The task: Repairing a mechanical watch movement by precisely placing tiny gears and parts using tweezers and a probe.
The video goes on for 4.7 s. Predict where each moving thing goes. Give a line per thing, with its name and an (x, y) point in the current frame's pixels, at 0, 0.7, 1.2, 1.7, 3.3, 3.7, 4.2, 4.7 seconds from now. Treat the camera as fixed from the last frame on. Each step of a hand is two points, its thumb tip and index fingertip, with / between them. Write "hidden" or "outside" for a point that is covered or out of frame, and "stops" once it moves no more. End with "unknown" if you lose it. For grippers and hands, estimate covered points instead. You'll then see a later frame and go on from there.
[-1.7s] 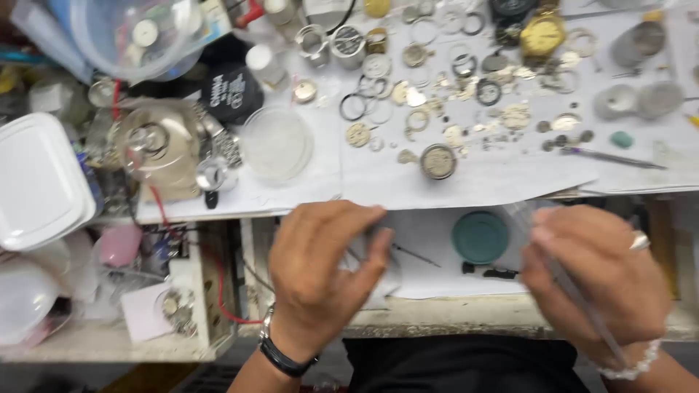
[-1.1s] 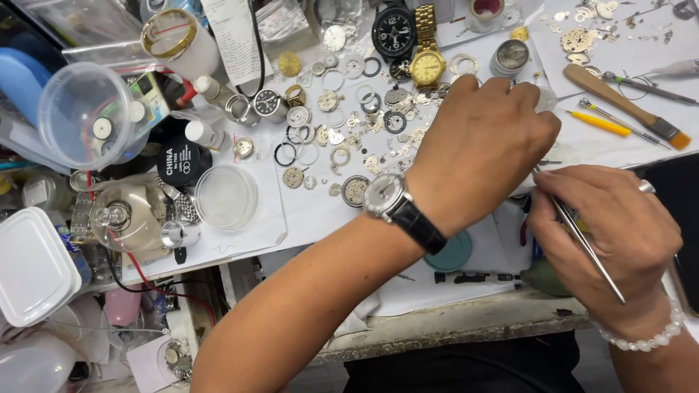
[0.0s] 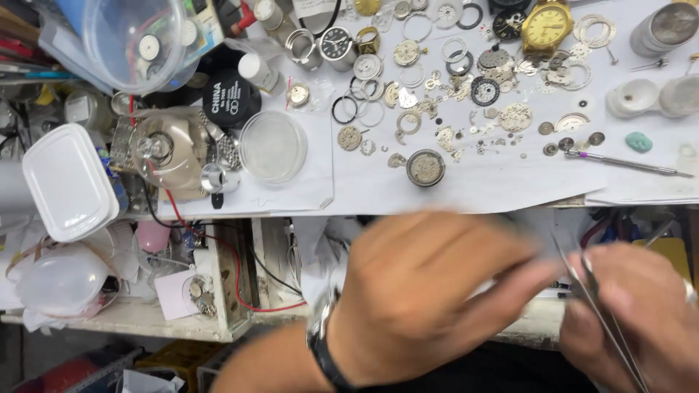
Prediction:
steel tweezers: (601, 317) (417, 285) (422, 234) (415, 202) (416, 192) (422, 191) (418, 195) (415, 191)
yellow-handled oiler probe: outside outside outside outside (694, 116) (682, 114) (680, 114) (595, 193)
left hand: (565, 264)/(530, 257) (399, 289)/(429, 282) (408, 243)/(417, 221) (388, 212)/(409, 192) (398, 192)/(406, 191) (396, 193)/(410, 189) (392, 196)/(408, 189) (398, 190)/(402, 190)
right hand: (577, 310)/(611, 286) (448, 295)/(432, 293) outside outside (696, 114)/(698, 100) (683, 111)/(684, 100) (688, 112)/(682, 100) (608, 205)/(618, 187)

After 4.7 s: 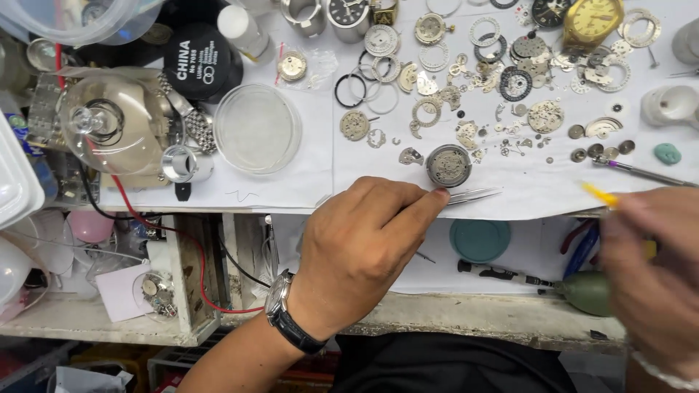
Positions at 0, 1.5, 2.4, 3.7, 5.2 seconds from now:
steel tweezers: (451, 199) (457, 198) (456, 197) (457, 198) (453, 239)
yellow-handled oiler probe: (614, 203) (558, 209) (555, 207) (555, 207) hidden
left hand: (428, 196)/(436, 197) (427, 196)/(441, 194) (428, 196)/(440, 195) (431, 195)/(441, 196) (429, 247)/(443, 229)
right hand: (623, 215)/(635, 198) (567, 201)/(558, 207) (558, 198)/(557, 203) (563, 194)/(555, 205) (695, 258)/outside

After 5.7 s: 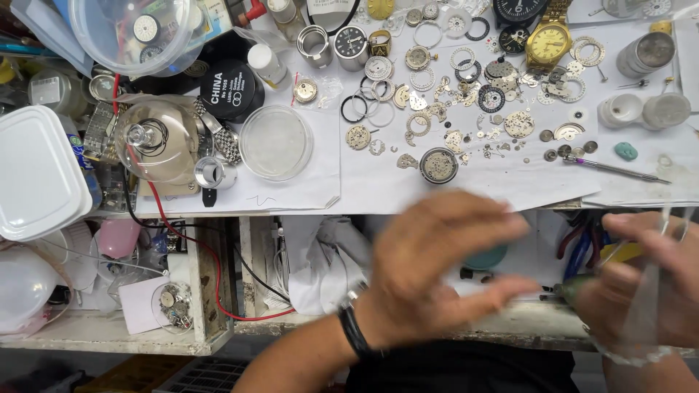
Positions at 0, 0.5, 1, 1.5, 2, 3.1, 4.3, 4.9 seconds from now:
steel tweezers: (650, 286) (568, 249) (547, 225) (559, 225) (556, 228) (542, 223) (559, 221) (551, 215)
left hand: (535, 280)/(513, 220) (465, 172)/(441, 106) (452, 169)/(436, 101) (452, 167)/(436, 101) (450, 169)/(436, 102) (447, 171)/(434, 102) (451, 179)/(440, 111) (450, 178)/(440, 111)
right hand: (608, 256)/(628, 235) (549, 220)/(559, 203) (519, 199)/(529, 194) (532, 191)/(540, 190) (526, 201)/(541, 197) (517, 202)/(522, 192) (532, 194)/(538, 185) (528, 185)/(529, 180)

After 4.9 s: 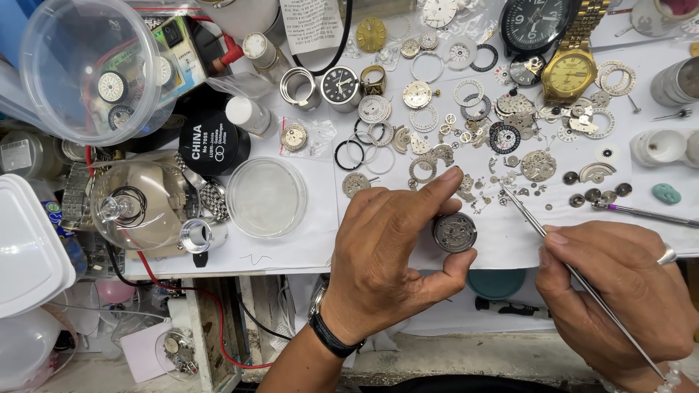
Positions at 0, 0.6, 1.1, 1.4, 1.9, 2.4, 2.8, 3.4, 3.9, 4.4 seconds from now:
steel tweezers: (583, 282) (598, 286) (595, 276) (596, 282) (594, 281) (572, 313) (596, 309) (574, 305) (574, 302) (583, 311)
left hand: (463, 241)/(448, 181) (463, 242)/(449, 182) (462, 241)/(448, 181) (462, 240)/(448, 180) (463, 240)/(451, 182) (463, 239)/(447, 183) (465, 240)/(448, 182) (467, 242)/(450, 184) (479, 243)/(450, 186) (485, 244)/(453, 181)
right hand: (553, 243)/(554, 239) (563, 245)/(568, 241) (562, 241)/(570, 234) (567, 242)/(567, 238) (567, 241)/(565, 239) (550, 303)/(540, 272) (569, 285)/(580, 275) (544, 275)/(549, 270) (565, 305)/(542, 277) (560, 286)/(566, 276)

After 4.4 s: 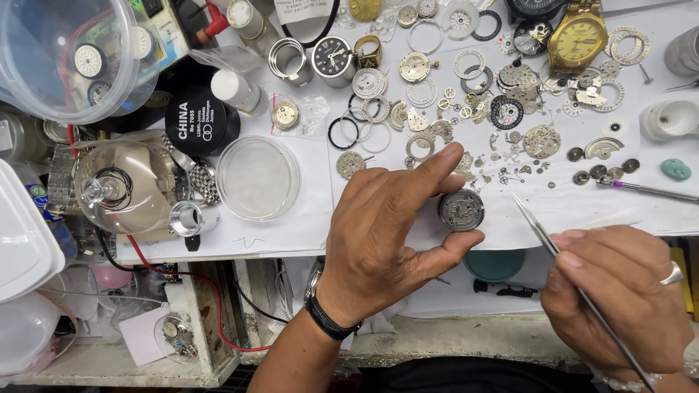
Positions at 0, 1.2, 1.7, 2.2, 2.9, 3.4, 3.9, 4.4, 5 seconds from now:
steel tweezers: (581, 293) (576, 290) (588, 307) (585, 305) (585, 307) (583, 304) (586, 304) (587, 308) (599, 305)
left hand: (481, 225)/(447, 158) (483, 223)/(450, 157) (501, 227)/(461, 151) (502, 227)/(458, 144) (503, 227)/(459, 146) (504, 226)/(460, 145) (505, 227)/(460, 145) (506, 233)/(457, 151) (486, 226)/(443, 160)
right hand: (558, 268)/(565, 257) (551, 257)/(553, 254) (555, 292)/(561, 277) (555, 287)/(562, 276) (554, 280)/(561, 277) (551, 281)/(560, 276) (551, 284)/(559, 276) (560, 302)/(549, 271) (567, 283)/(582, 271)

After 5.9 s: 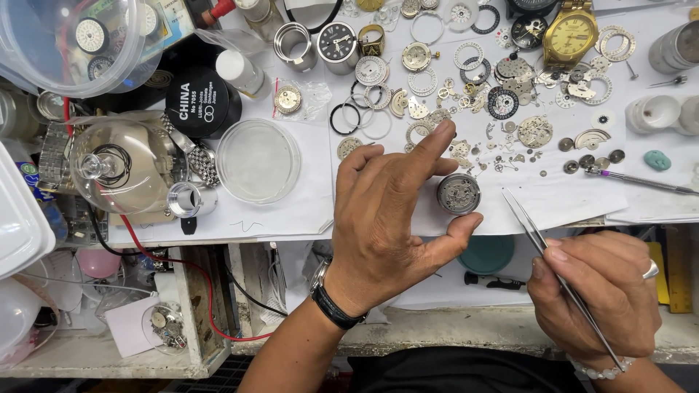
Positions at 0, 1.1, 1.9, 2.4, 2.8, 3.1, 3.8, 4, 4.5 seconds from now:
steel tweezers: (565, 281) (548, 292) (524, 285) (524, 285) (526, 285) (583, 290) (645, 218) (632, 229) (602, 206)
watch movement in round holder: (459, 194) (450, 198) (448, 197) (449, 197) (449, 198) (445, 198) (465, 199) stops
left hand: (474, 203)/(442, 136) (476, 209)/(429, 140) (466, 202)/(429, 139) (465, 203)/(431, 138) (465, 204)/(431, 137) (476, 219)/(428, 137) (483, 208)/(437, 130) (494, 225)/(446, 128) (491, 227)/(438, 132)
right hand: (541, 259)/(550, 252) (524, 270)/(534, 266) (497, 260)/(506, 260) (498, 260)/(504, 258) (499, 258)/(507, 260) (570, 285)/(572, 252) (628, 218)/(641, 200) (603, 221)/(626, 210) (591, 209)/(598, 196)

